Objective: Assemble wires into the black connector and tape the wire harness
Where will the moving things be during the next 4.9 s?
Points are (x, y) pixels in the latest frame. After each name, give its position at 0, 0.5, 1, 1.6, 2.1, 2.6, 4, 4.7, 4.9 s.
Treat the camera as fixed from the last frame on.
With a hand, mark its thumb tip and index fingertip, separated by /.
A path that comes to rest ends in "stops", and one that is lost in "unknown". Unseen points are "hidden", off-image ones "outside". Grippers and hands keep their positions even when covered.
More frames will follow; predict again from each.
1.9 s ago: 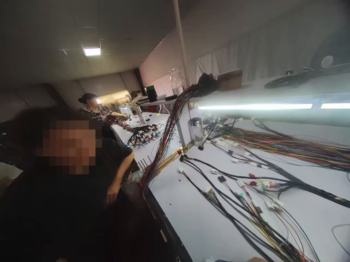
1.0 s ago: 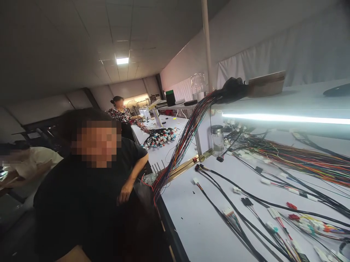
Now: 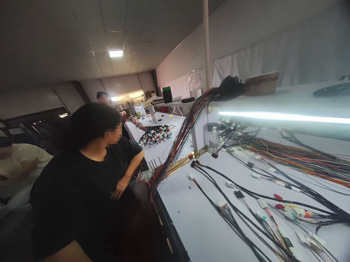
multicolored wire harness with black connector: (276, 239) outside outside outside outside outside outside outside outside

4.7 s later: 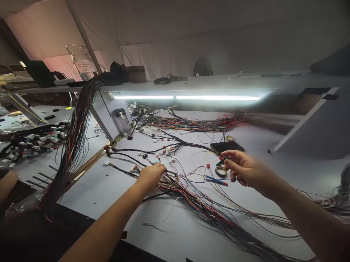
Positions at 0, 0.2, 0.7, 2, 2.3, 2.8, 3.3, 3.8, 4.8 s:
multicolored wire harness with black connector: (180, 191) (179, 186) (176, 186) (167, 187) (169, 189) (170, 188) (168, 190) (169, 191) (170, 192)
left hand: (163, 172)/(167, 173) (159, 168)/(167, 166) (164, 167)/(167, 167) (165, 172)/(167, 176) (167, 176)/(168, 183) (168, 183)/(169, 189) (166, 184)/(166, 188) (167, 184)/(168, 187) (171, 183)/(171, 187)
right hand: (224, 161)/(222, 157) (220, 173)/(223, 169) (170, 172)/(166, 165) (171, 186)/(169, 188) (172, 183)/(171, 188) (173, 185)/(173, 189) (172, 185)/(173, 190) (174, 183)/(170, 183) (173, 184)/(173, 185)

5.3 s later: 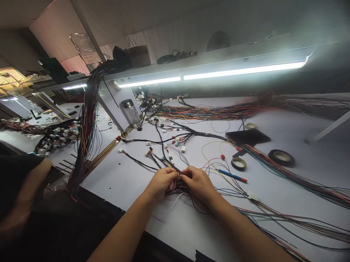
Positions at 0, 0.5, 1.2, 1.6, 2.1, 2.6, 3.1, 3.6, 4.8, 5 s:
left hand: (178, 174)/(178, 178) (179, 174)/(178, 178) (178, 176)/(177, 180) (178, 175)/(178, 178) (179, 175)/(178, 178) (177, 173)/(178, 174) (179, 174)/(178, 177) (176, 172)/(176, 174) (162, 156)/(160, 155) (175, 168)/(174, 170)

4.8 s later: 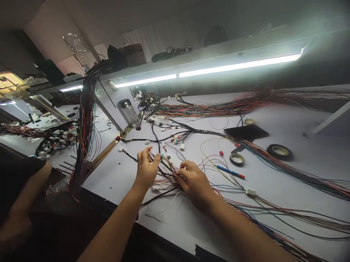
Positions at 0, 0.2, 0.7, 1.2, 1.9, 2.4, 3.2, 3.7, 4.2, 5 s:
multicolored wire harness with black connector: (172, 179) (173, 180) (168, 180) (166, 176) (181, 188) (189, 185) (189, 184) (208, 197) (201, 192) (208, 199)
left hand: (160, 155)/(159, 153) (173, 166)/(172, 168) (167, 164)/(168, 168) (166, 151)/(167, 150) (194, 182)/(202, 182) (190, 172)/(195, 172) (187, 179)/(192, 181) (219, 201)/(227, 190) (216, 173)/(213, 178) (213, 199)/(214, 185)
right hand: (178, 177)/(176, 178) (178, 176)/(177, 179) (173, 174)/(174, 172) (170, 173)/(172, 176) (207, 123)/(189, 124) (263, 185)/(252, 190) (222, 170)/(228, 178) (218, 187)/(222, 199) (221, 180)/(213, 187) (261, 182)/(266, 193)

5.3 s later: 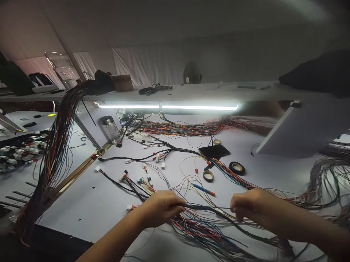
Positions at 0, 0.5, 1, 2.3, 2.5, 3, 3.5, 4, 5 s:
multicolored wire harness with black connector: (183, 217) (175, 208) (179, 215) (174, 207) (171, 202) (175, 204) (172, 209) (175, 210) (192, 220)
left hand: (183, 213)/(189, 210) (176, 186)/(177, 191) (180, 207)/(187, 206) (172, 196)/(172, 182) (179, 204)/(180, 198) (182, 205)/(181, 216) (174, 169)/(175, 175) (182, 191)/(180, 199) (190, 216)/(194, 207)
right hand: (236, 211)/(241, 223) (212, 214)/(209, 227) (237, 182)/(231, 181) (187, 190)/(182, 187) (185, 188)/(184, 192) (190, 191)/(191, 196) (188, 205)/(185, 206) (183, 203)/(183, 185) (197, 195)/(196, 199)

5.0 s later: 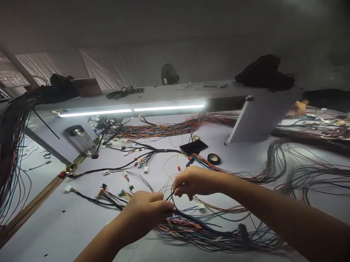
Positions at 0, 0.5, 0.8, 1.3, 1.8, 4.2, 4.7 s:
multicolored wire harness with black connector: (172, 221) (161, 213) (162, 214) (159, 211) (165, 221) (154, 213) (154, 213)
left hand: (170, 217)/(174, 206) (160, 202)/(159, 212) (160, 208)/(161, 204) (154, 199)/(153, 208) (166, 224)/(154, 225) unknown
right hand: (176, 195)/(175, 198) (182, 202)/(188, 211) (196, 190)/(194, 195) (194, 219)/(190, 232) (202, 186)/(200, 188) (193, 164)/(190, 164) (190, 164)/(192, 166)

